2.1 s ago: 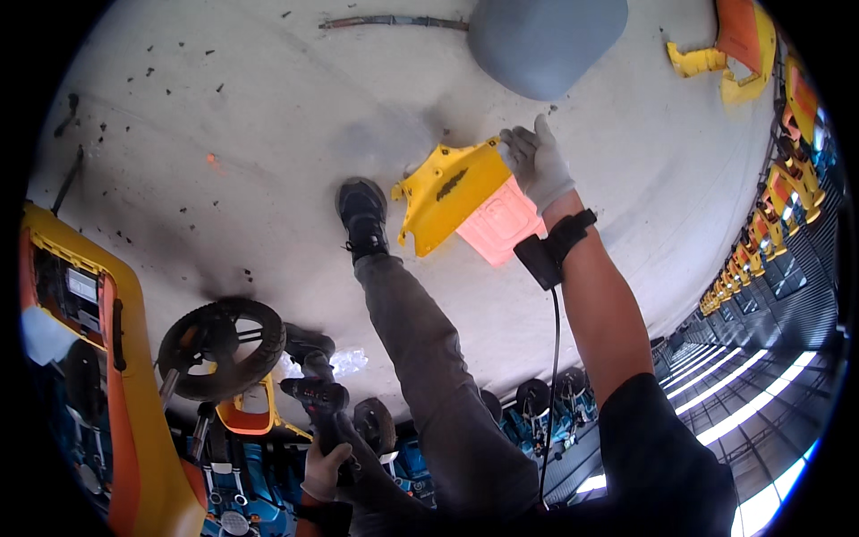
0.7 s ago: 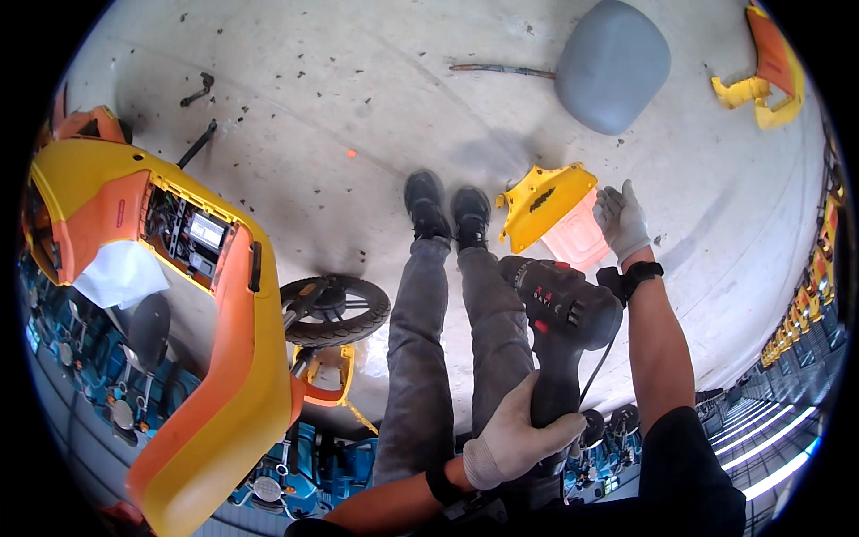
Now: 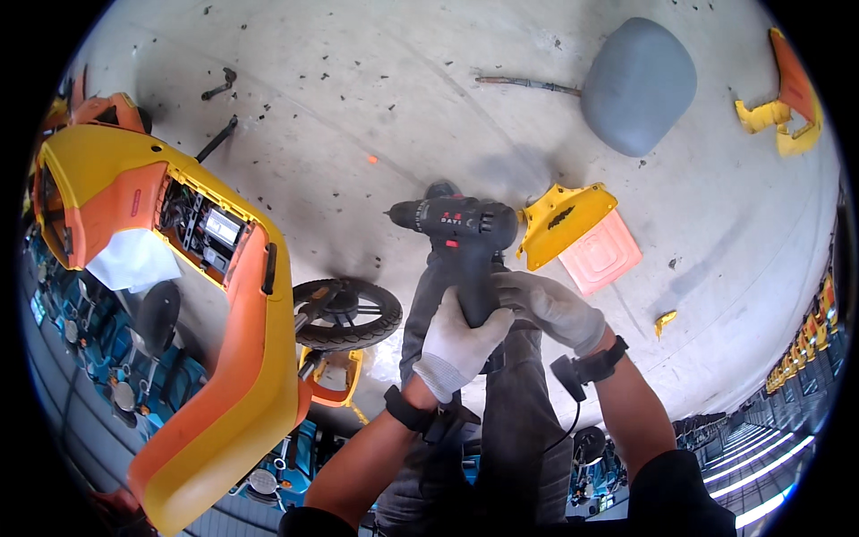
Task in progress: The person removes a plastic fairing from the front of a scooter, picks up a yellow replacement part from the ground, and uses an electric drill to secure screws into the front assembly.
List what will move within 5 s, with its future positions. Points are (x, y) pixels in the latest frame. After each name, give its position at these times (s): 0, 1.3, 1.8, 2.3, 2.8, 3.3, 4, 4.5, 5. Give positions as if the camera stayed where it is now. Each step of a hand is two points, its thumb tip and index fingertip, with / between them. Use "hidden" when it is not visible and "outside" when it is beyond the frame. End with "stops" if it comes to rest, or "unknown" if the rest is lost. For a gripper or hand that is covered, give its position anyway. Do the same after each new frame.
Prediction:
black cordless drill: (463, 239) (567, 171) (560, 161) (555, 243) (591, 360) (502, 453) (328, 455) (320, 440) (304, 425)
left hand: (510, 313)/(486, 299) (385, 81)/(378, 81) (433, 122)/(435, 129) (474, 330)/(478, 340) (409, 454)/(420, 453) (369, 473)/(369, 467) (257, 467)/(261, 462) (185, 415)/(191, 413) (160, 384)/(169, 383)
right hand: (536, 277)/(497, 273) (554, 183)/(556, 186) (553, 178)/(556, 182) (561, 261)/(563, 255) (605, 354)/(608, 345) (532, 436)/(541, 424) (363, 446)/(371, 438) (337, 438)/(349, 436) (305, 433)/(314, 430)

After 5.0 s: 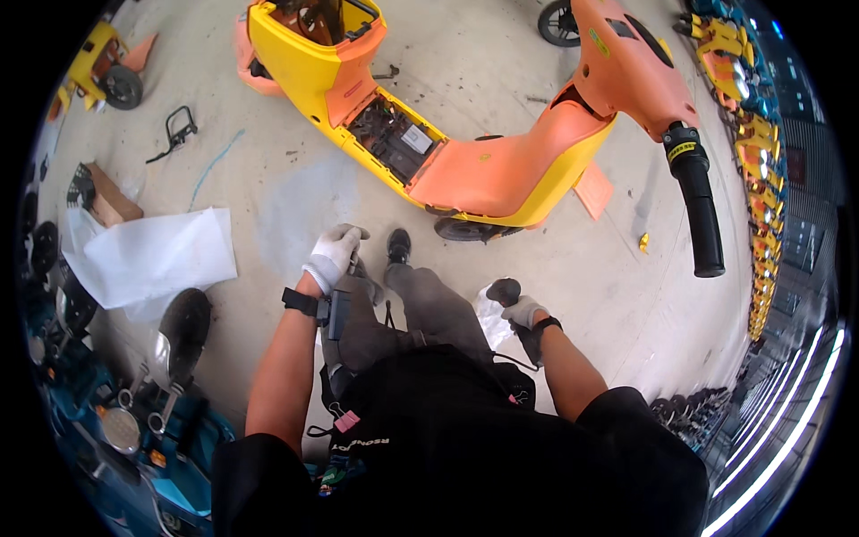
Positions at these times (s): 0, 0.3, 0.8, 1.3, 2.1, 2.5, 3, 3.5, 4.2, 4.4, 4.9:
black cordless drill: (506, 294) (479, 273) (418, 248) (397, 234) stops
left hand: (357, 230)/(366, 237) (397, 213)/(405, 218) (407, 216)/(407, 219) (434, 169)/(440, 173) (468, 204)/(466, 179) (478, 207)/(472, 174) (472, 206)/(477, 171) (461, 200)/(469, 175) (459, 204)/(465, 175) (459, 202)/(466, 174) (463, 209)/(469, 175)
right hand: (504, 314)/(506, 314) (472, 294)/(475, 294) (409, 261)/(419, 266) (383, 247)/(403, 244) (476, 216)/(492, 217) (488, 204)/(511, 206) (490, 208)/(504, 210) (492, 216)/(507, 219) (452, 228)/(461, 214) (455, 227)/(462, 210) (446, 224)/(460, 208)

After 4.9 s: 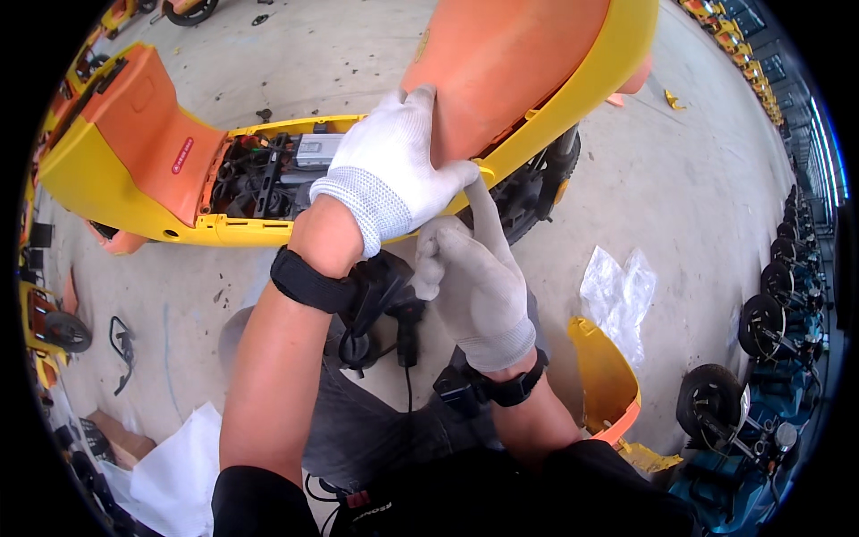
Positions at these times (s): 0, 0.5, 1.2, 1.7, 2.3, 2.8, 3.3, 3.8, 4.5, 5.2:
left hand: (467, 167)/(419, 97) (474, 152)/(420, 92) (492, 144)/(432, 89) (483, 140)/(436, 85) (485, 139)/(439, 94) (489, 141)/(441, 97) (499, 162)/(425, 85) (504, 154)/(442, 100) (481, 138)/(422, 100) (394, 233)/(385, 204)
right hand: (454, 226)/(459, 176) (524, 154)/(568, 137) (509, 129)/(558, 122) (511, 128)/(557, 128) (512, 130)/(558, 132) (523, 133)/(559, 130) (537, 143)/(547, 150) (527, 139)/(549, 159) (454, 200)/(466, 191) (437, 201)/(440, 203)

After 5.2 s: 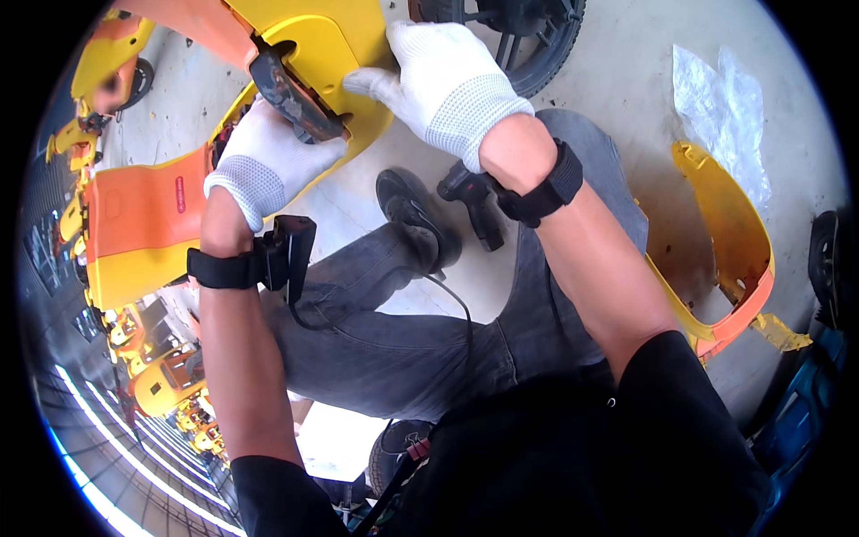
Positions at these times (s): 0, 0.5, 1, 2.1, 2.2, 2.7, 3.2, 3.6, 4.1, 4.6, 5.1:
left hand: (343, 140)/(327, 114) (342, 130)/(326, 123) (367, 121)/(325, 91) (332, 73)/(283, 75) (332, 74)/(285, 77) (327, 86)/(280, 92) (320, 97)/(276, 93) (312, 95)/(277, 91) (319, 95)/(280, 93) (323, 98)/(274, 94) (287, 60)/(246, 70)
right hand: (363, 76)/(385, 72) (364, 81)/(396, 62) (377, 79)/(392, 52) (370, 37)/(384, 23) (370, 26)/(388, 22) outside outside outside outside outside outside/(318, 15)

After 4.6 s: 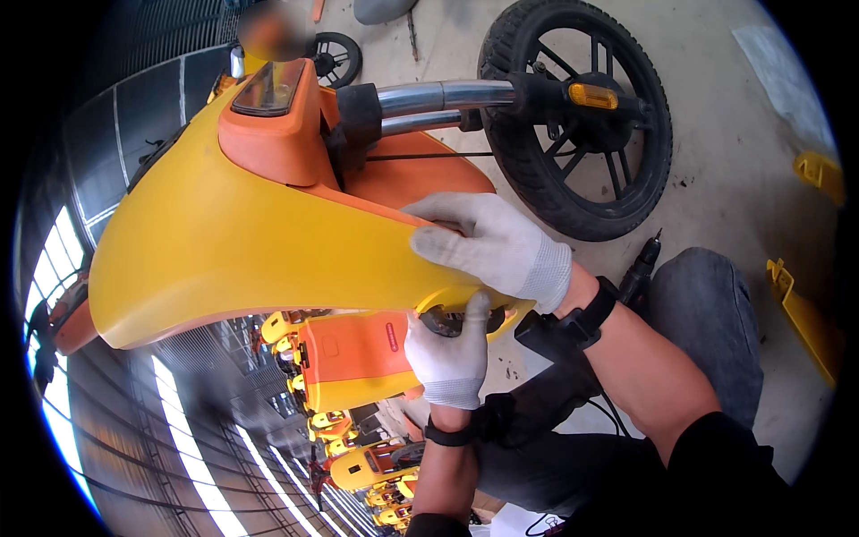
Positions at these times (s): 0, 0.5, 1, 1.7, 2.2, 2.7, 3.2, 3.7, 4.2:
black cordless drill: (639, 273) (639, 273) (639, 273) (639, 273) (639, 273) (639, 273) (639, 273) (641, 284) (620, 293)
left hand: (480, 296)/(445, 294) (442, 283)/(417, 284) (472, 284)/(420, 287) (460, 285)/(412, 276) (448, 292)/(411, 283) (465, 292)/(416, 285) (479, 280)/(434, 283) (491, 274)/(449, 285) (530, 277)/(500, 273)
right hand: (413, 236)/(403, 226) (460, 188)/(451, 224) (431, 181)/(423, 219) (494, 179)/(472, 206) (501, 204)/(486, 227) (503, 215)/(488, 231) (589, 251)/(591, 251) (644, 312)/(660, 294) (606, 303)/(605, 303)

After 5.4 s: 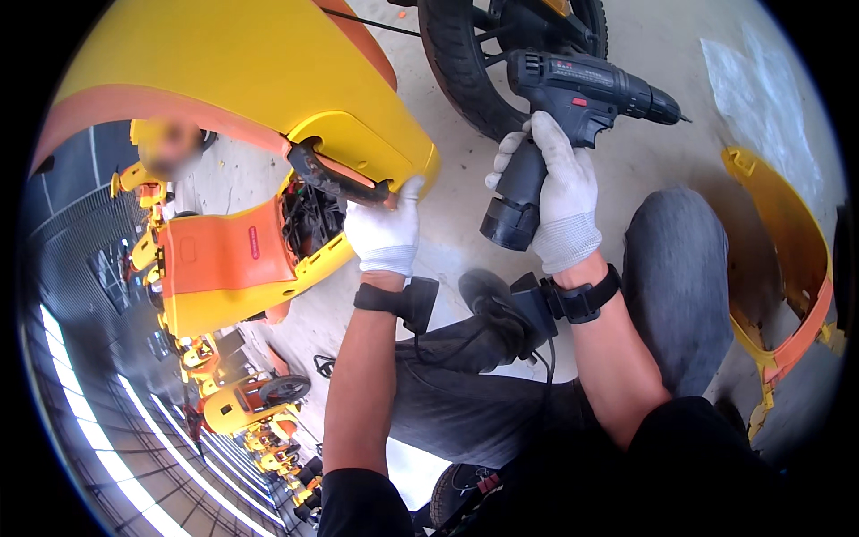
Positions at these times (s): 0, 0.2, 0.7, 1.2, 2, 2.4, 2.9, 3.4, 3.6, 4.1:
black cordless drill: (570, 114) (480, 114) (539, 91) (440, 91) (538, 48) (579, 51) (690, 77) (613, 165) (594, 201) (598, 213)
left hand: (413, 181)/(391, 191) (411, 182)/(391, 197) (417, 180)/(395, 199) (418, 186)/(397, 178) (409, 215)/(412, 213) (425, 213)/(442, 191) (369, 243)/(385, 213) (360, 271)/(368, 242) (371, 261)/(379, 228) (469, 256)/(528, 255)
right hand: (518, 124)/(504, 136) (461, 146)/(457, 161) (528, 114)/(514, 126) (459, 129)/(452, 139) (529, 80)/(517, 81) (594, 72)/(578, 73) (645, 121)/(623, 75) (588, 215)/(572, 167) (589, 266)/(568, 198) (597, 231)/(537, 152)

